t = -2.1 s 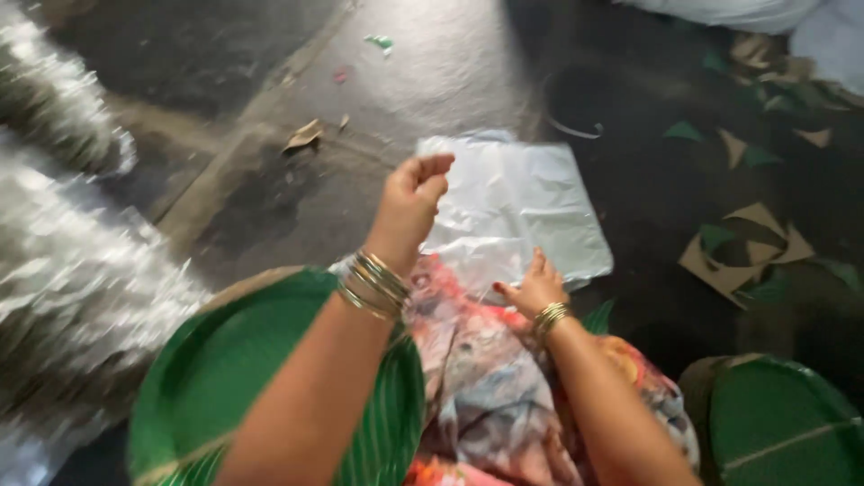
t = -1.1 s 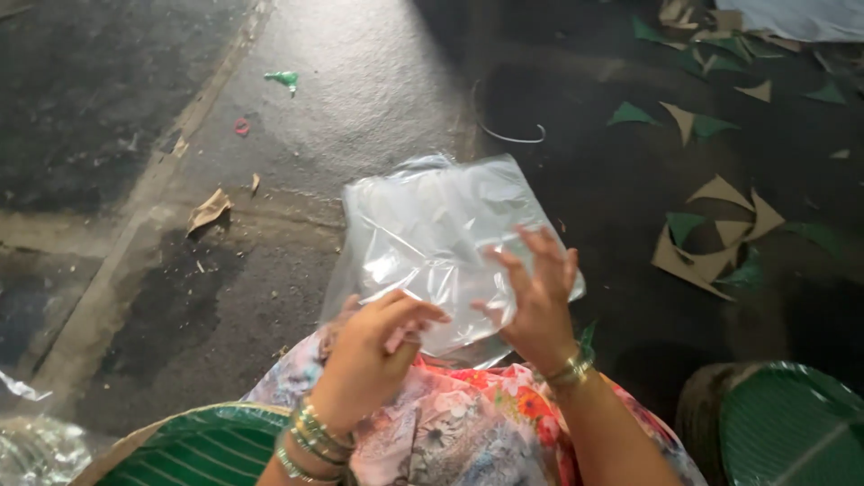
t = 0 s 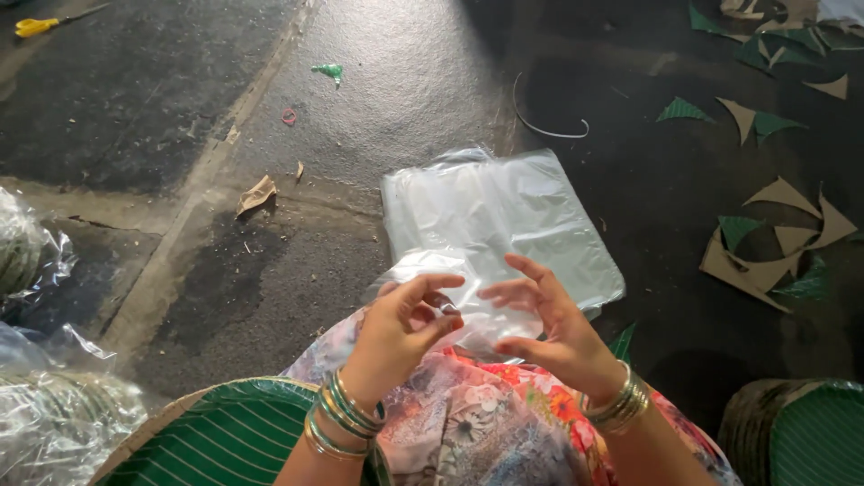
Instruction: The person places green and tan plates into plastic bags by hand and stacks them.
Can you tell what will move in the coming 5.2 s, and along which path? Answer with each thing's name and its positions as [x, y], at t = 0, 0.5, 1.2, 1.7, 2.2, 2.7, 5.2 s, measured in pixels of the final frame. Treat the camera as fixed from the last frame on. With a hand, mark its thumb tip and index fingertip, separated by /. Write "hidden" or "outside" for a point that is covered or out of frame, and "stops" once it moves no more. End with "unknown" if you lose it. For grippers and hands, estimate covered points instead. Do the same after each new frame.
clear plastic bag: [439, 304] [395, 307] [458, 324] [420, 313] [323, 279] [231, 361] hidden
left hand: [460, 328]/[462, 285] [477, 317]/[475, 332] [444, 298]/[435, 297] [377, 270]/[383, 235] [185, 308]/[221, 274] outside/[151, 472] outside
right hand: [499, 332]/[504, 257] [508, 310]/[506, 289] [507, 306]/[510, 270] [507, 283]/[494, 276] [440, 267]/[401, 236] [384, 389]/[356, 378] [606, 372]/[604, 343]

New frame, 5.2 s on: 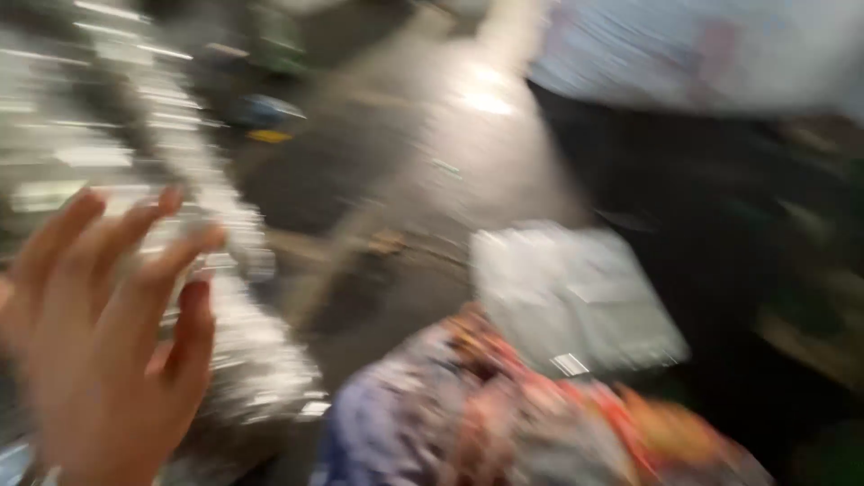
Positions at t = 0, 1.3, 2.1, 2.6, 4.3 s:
few green leaf-pattern plates: hidden [477, 448] [491, 431] [473, 412] [501, 403]
bunch of green and tan plates: hidden outside outside [542, 453] hidden
left hand: [195, 279]/[210, 236] [396, 437]/[408, 405] [426, 429]/[420, 367] [450, 427]/[467, 363] [396, 413]/[391, 370]
right hand: [664, 485]/[664, 455] outside outside outside unknown

